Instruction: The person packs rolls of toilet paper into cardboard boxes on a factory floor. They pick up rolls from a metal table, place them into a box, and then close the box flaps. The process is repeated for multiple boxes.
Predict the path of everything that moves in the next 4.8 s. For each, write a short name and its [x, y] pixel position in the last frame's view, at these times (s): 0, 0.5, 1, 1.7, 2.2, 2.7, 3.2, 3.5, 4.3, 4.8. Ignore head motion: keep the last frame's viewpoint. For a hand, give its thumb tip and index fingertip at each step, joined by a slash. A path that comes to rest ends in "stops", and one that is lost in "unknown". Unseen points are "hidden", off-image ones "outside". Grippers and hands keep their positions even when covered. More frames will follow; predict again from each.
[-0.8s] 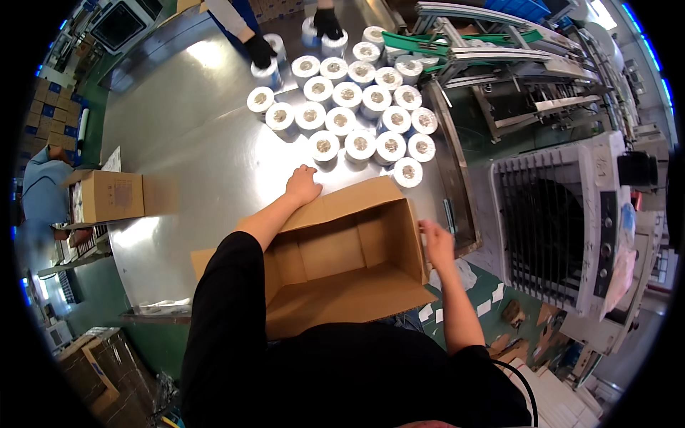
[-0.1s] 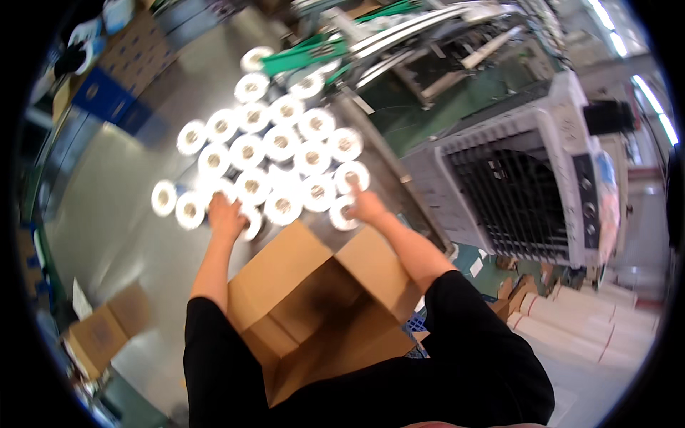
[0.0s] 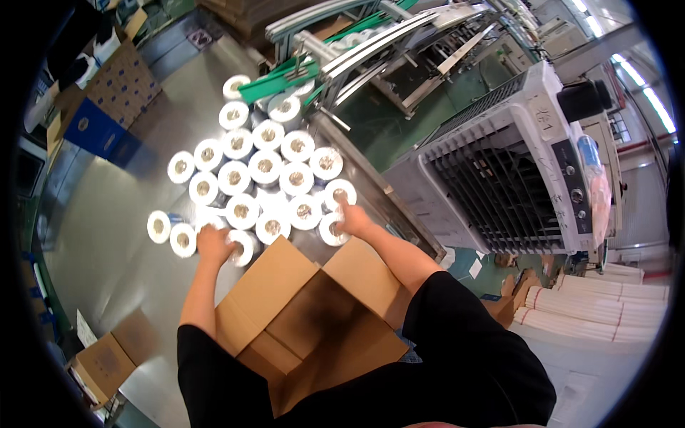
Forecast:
pair of wrapped toilet rolls: [225, 235] [264, 381] [251, 362] stops
pair of wrapped toilet rolls: [337, 212] [334, 200] [269, 355] [265, 346] stops
pair of wrapped toilet rolls: [171, 233] [171, 233] [171, 233] [177, 231] [143, 304] [288, 326] [280, 331] [287, 327] stops
pair of wrapped toilet rolls: [301, 196] [301, 196] [301, 196] [301, 196] [309, 201] [281, 285] [305, 303] [308, 313] [309, 307] [309, 307]
pair of wrapped toilet rolls: hidden hidden [242, 194] [242, 194] [242, 194] [242, 194] [242, 194] [242, 194] [246, 195] [166, 334]
pair of wrapped toilet rolls: hidden hidden hidden [268, 198] [268, 198] [268, 198] [268, 198] [268, 198] [279, 186] [277, 172]
left hand: [233, 246]/[226, 233] [235, 384]/[236, 375] [269, 366]/[259, 359] [186, 239]/[178, 224] [136, 314]/[127, 297] [301, 328]/[290, 313] [295, 344]/[294, 329] [228, 254]/[227, 242] [247, 207]/[249, 196] [156, 347]/[146, 329]
right hand: [339, 227]/[341, 196] [370, 240]/[378, 195] [284, 354]/[262, 339] [307, 212]/[314, 189] [314, 213]/[309, 187] [340, 317]/[299, 307] [329, 315]/[328, 309] [320, 332]/[321, 324] [284, 199]/[275, 165] [289, 176]/[282, 148]

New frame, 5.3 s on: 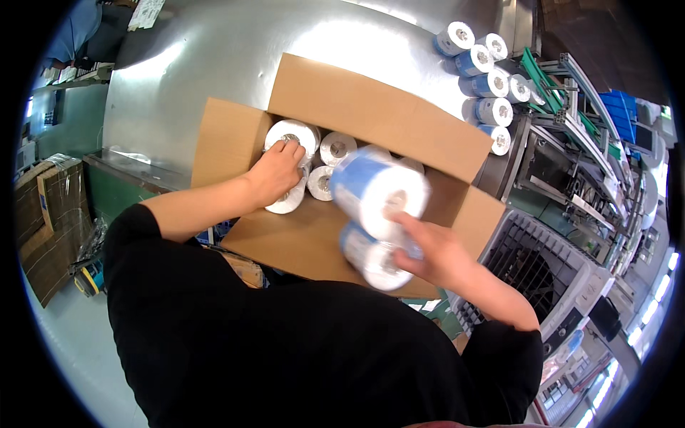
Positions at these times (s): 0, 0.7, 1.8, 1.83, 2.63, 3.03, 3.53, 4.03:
pair of wrapped toilet rolls: [288, 166] [276, 159] [276, 159] [276, 159] hidden hidden hidden hidden
pair of wrapped toilet rolls: [380, 219] [318, 177] [318, 177] [318, 177] hidden hidden hidden hidden
pair of wrapped toilet rolls: [464, 50] [464, 50] [404, 36] [365, 90] hidden hidden hidden hidden
pair of wrapped toilet rolls: [495, 125] [495, 125] [486, 149] [495, 146] hidden hidden hidden hidden
left hand: [285, 182]/[287, 175] [416, 71]/[419, 62] [417, 46]/[416, 48] [404, 75]/[404, 75] [359, 252]/[370, 222] [364, 343]/[372, 328] [390, 338]/[397, 327] [348, 318]/[336, 301]
right hand: [402, 248]/[404, 210] [467, 144]/[465, 138] [483, 158]/[497, 145] [492, 160]/[506, 148] [407, 243]/[417, 227] [362, 287]/[362, 286] [410, 320]/[409, 318] [552, 351]/[555, 351]

